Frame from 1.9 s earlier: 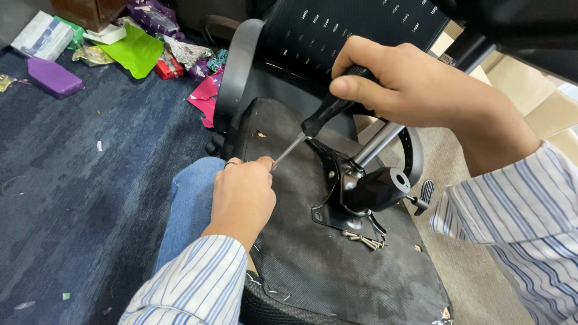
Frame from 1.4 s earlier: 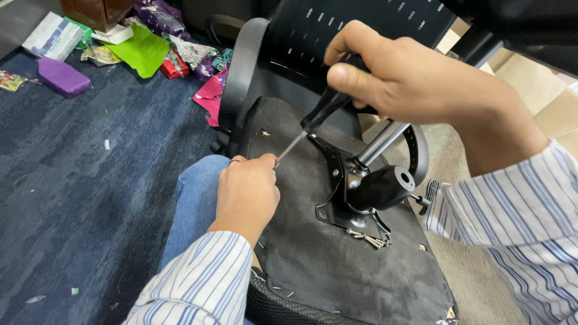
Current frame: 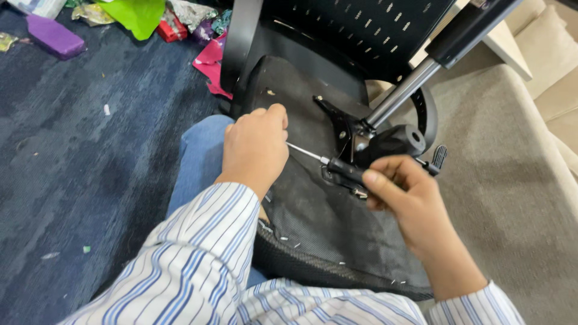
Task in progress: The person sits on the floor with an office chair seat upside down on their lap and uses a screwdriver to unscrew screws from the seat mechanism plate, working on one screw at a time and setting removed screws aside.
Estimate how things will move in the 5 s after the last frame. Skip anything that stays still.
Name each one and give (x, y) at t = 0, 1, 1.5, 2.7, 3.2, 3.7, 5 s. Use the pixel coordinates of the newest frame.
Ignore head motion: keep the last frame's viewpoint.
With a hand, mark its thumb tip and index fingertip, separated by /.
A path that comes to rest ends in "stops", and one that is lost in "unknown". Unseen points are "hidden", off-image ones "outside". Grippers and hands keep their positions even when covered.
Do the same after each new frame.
black-handled screwdriver: (345, 169) (432, 182) (421, 177) (485, 190) (448, 207) (462, 221) (442, 188)
black office chair: (348, 137) (348, 137) (348, 137) (348, 135) (347, 152) (320, 188) (426, 297)
small silver screw: hidden hidden hidden (205, 92) (188, 116) hidden hidden
left hand: (284, 131)/(280, 127) (364, 183)/(367, 177) (365, 188)/(366, 181) (249, 122)/(219, 104) (219, 167)/(222, 147) (200, 179)/(179, 169) (305, 214)/(301, 199)
right hand: (370, 175)/(371, 170) (468, 192)/(446, 198) (459, 183)/(437, 191) (531, 212)/(491, 209) (496, 225)/(468, 222) (533, 231)/(508, 232) outside

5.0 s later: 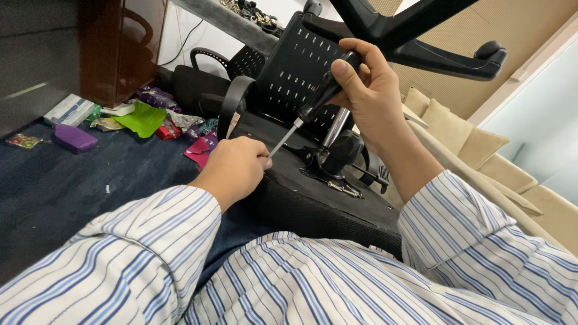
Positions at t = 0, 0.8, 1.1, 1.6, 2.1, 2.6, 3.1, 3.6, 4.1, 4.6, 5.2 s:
black-handled screwdriver: (312, 108) (300, 99) (299, 97) (300, 103) (297, 103) (301, 106) (294, 101) (303, 107) (300, 105) (290, 98) (288, 96)
left hand: (269, 163)/(267, 161) (253, 154)/(262, 156) (259, 160)/(263, 153) (258, 161)/(260, 160) (260, 157)/(256, 157) (259, 160)/(257, 159) (259, 157)/(256, 157) (260, 161)/(257, 161) (259, 159)/(257, 158) (256, 155)/(253, 156) (256, 155)/(253, 154)
right hand: (337, 62)/(338, 44) (322, 56)/(316, 32) (321, 55)/(314, 33) (308, 56)/(314, 46) (306, 59)/(313, 62) (315, 57)/(319, 74) (308, 69)/(305, 64) (324, 74)/(319, 71) (315, 57)/(319, 69) (300, 42)/(300, 49) (288, 60)/(300, 54)

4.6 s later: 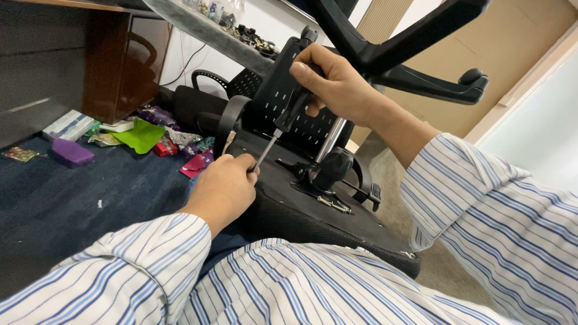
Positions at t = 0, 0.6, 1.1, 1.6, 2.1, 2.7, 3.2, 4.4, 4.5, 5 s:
left hand: (253, 172)/(251, 174) (254, 173)/(251, 172) (251, 173)/(251, 172) (251, 174)/(251, 171) (251, 173)/(250, 172) (252, 175)/(249, 174) (280, 134)/(279, 116) (294, 122)/(280, 116) stops
right hand: (295, 69)/(295, 75) (284, 85)/(295, 80) (301, 72)/(293, 74) (308, 92)/(304, 94) (306, 84)/(308, 97) (294, 78)/(296, 76) (289, 73)/(301, 37) (300, 77)/(301, 68) (294, 76)/(293, 71) (294, 79)/(293, 82)

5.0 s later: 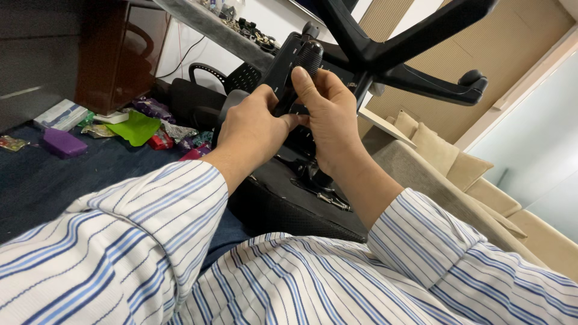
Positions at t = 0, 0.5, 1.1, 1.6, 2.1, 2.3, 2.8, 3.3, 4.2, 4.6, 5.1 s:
black-handled screwdriver: (285, 104) (291, 105) (294, 103) (292, 108) (289, 119) (299, 124) (284, 114) (281, 112) (286, 116) (292, 118) (283, 115)
left hand: (299, 119)/(278, 111) (298, 118)/(280, 113) (297, 127)/(280, 115) (295, 128)/(282, 118) (254, 172)/(258, 166) (251, 174)/(258, 166) (254, 172)/(258, 164) stops
right hand: (298, 73)/(296, 76) (309, 72)/(324, 46) (316, 51)/(314, 50) (299, 58)/(306, 79) (302, 87)/(316, 81) (307, 101)/(324, 95) (290, 97)/(295, 76) (282, 79)/(289, 73) (293, 75)/(303, 78) (302, 82)/(308, 85) (284, 68)/(298, 70)

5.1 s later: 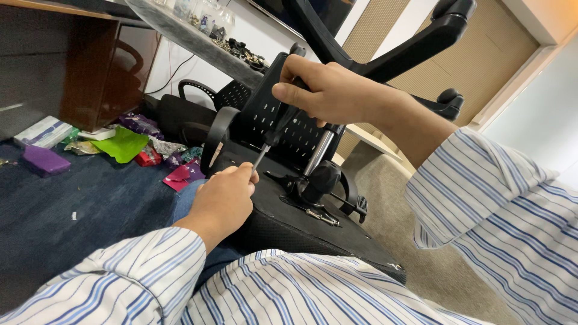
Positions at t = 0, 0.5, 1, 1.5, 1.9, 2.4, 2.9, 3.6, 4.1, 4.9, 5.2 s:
black-handled screwdriver: (275, 133) (272, 132) (279, 134) (278, 133) (287, 137) (276, 133) (271, 132) (272, 133) (275, 131) (281, 134) (276, 132)
right hand: (276, 90)/(289, 91) (282, 102)/(280, 101) (284, 91)/(299, 102) (282, 101)/(299, 97) (296, 112)/(307, 110) (279, 78)/(289, 101) (282, 104)/(280, 102) (293, 115)/(290, 106) (278, 81)/(295, 94) (293, 89)/(302, 97) (294, 117)/(288, 101)

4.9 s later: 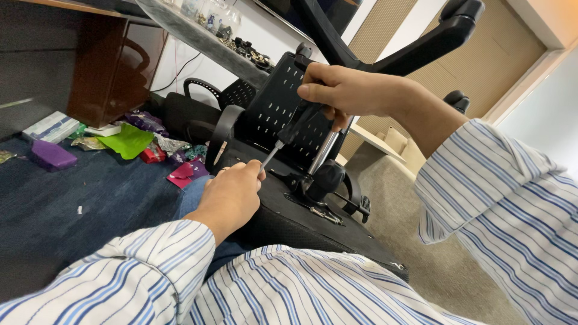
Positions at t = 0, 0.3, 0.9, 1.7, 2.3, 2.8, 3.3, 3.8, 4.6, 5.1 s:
black-handled screwdriver: (290, 131) (286, 129) (282, 127) (281, 126) (299, 136) (298, 136) (295, 133) (294, 132) (287, 129) (278, 123)
left hand: (254, 185)/(257, 178) (255, 184)/(258, 178) (254, 183)/(258, 176) (256, 183)/(258, 176) (255, 184)/(258, 179) (255, 185)/(259, 179) (255, 183)/(259, 178) (255, 185)/(257, 179) (288, 147)/(275, 138) (289, 142)/(270, 125)
right hand: (303, 86)/(311, 95) (304, 114)/(298, 98) (293, 94)/(297, 92) (284, 77)/(295, 85) (315, 90)/(319, 110) (318, 102)/(313, 104) (317, 102)/(312, 99) (307, 91)/(311, 98) (305, 90)/(299, 86) (285, 76)/(281, 79)

